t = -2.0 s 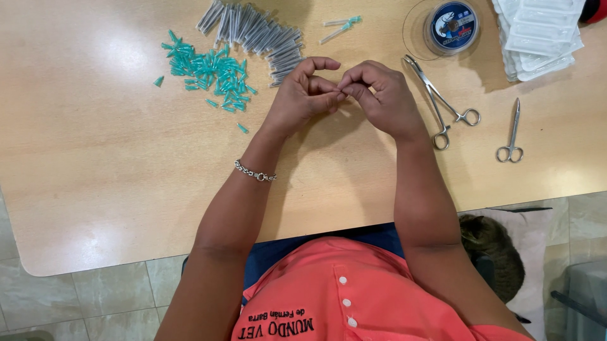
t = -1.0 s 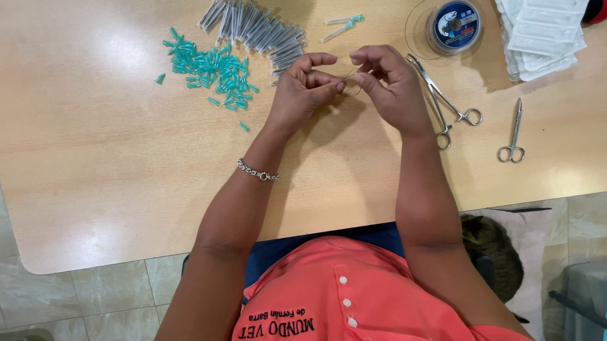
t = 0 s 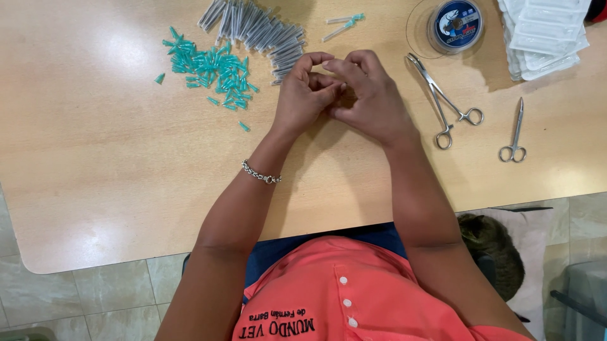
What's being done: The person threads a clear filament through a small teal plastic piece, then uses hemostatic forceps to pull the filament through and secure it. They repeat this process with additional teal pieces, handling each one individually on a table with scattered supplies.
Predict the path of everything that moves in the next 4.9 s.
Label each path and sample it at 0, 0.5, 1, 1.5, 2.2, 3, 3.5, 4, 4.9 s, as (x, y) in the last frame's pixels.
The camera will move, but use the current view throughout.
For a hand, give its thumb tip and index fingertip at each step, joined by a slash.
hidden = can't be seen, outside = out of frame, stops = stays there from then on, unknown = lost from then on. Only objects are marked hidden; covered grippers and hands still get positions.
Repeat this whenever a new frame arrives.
left hand: (341, 88)/(334, 62) (338, 81)/(327, 57) (340, 82)/(328, 53) (341, 81)/(328, 61) (342, 86)/(331, 64) (338, 80)/(322, 61) (296, 83)/(288, 87) (299, 91)/(299, 87) (318, 88)/(317, 87)
right hand: (333, 105)/(328, 66) (338, 89)/(331, 72) (337, 87)/(335, 73) (347, 87)/(342, 79) (347, 97)/(335, 82) (341, 80)/(341, 80) (343, 81)/(343, 80) (337, 85)/(337, 83) (339, 85)/(338, 84)

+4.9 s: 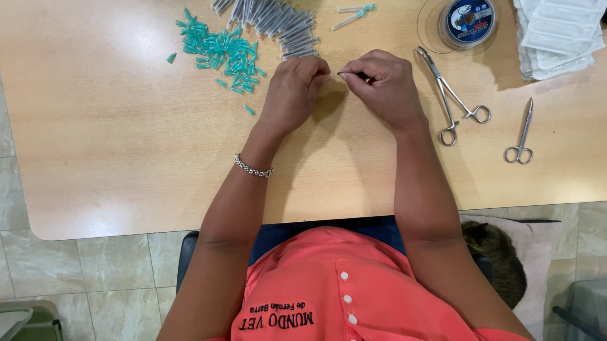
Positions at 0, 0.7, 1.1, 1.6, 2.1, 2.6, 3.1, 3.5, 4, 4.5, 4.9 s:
left hand: (324, 76)/(323, 75) (329, 75)/(328, 75) (331, 76)/(330, 77) (333, 78)/(337, 77) (334, 78)/(343, 72) (337, 77)/(340, 78) (341, 78)/(341, 82) (335, 82)/(333, 89) stops
right hand: (345, 73)/(344, 72) (340, 75)/(341, 72) (338, 80)/(340, 70) (337, 83)/(340, 63) (350, 70)/(349, 58) (339, 96)/(342, 57) (341, 80)/(342, 66) (342, 91)/(341, 69) (338, 95)/(342, 71) (341, 88)/(343, 74) (339, 86)/(344, 69)

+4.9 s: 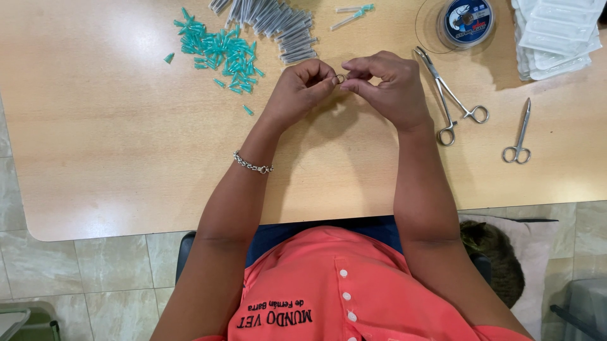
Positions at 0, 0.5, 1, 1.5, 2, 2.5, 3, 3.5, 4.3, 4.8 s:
left hand: (335, 80)/(331, 87) (333, 75)/(329, 83) (334, 76)/(329, 84) (334, 77)/(329, 85) (338, 77)/(332, 85) (334, 80)/(330, 87) (335, 83)/(331, 88) (329, 77)/(337, 73) (334, 80)/(334, 67) (329, 74)/(328, 63)
right hand: (338, 85)/(344, 67) (336, 82)/(341, 63) (340, 82)/(346, 71) (339, 84)/(343, 70) (337, 84)/(342, 73) (335, 86)/(341, 72) (336, 85)/(339, 76) (334, 87)/(340, 75) (333, 85)/(338, 79) (330, 80)/(334, 71)

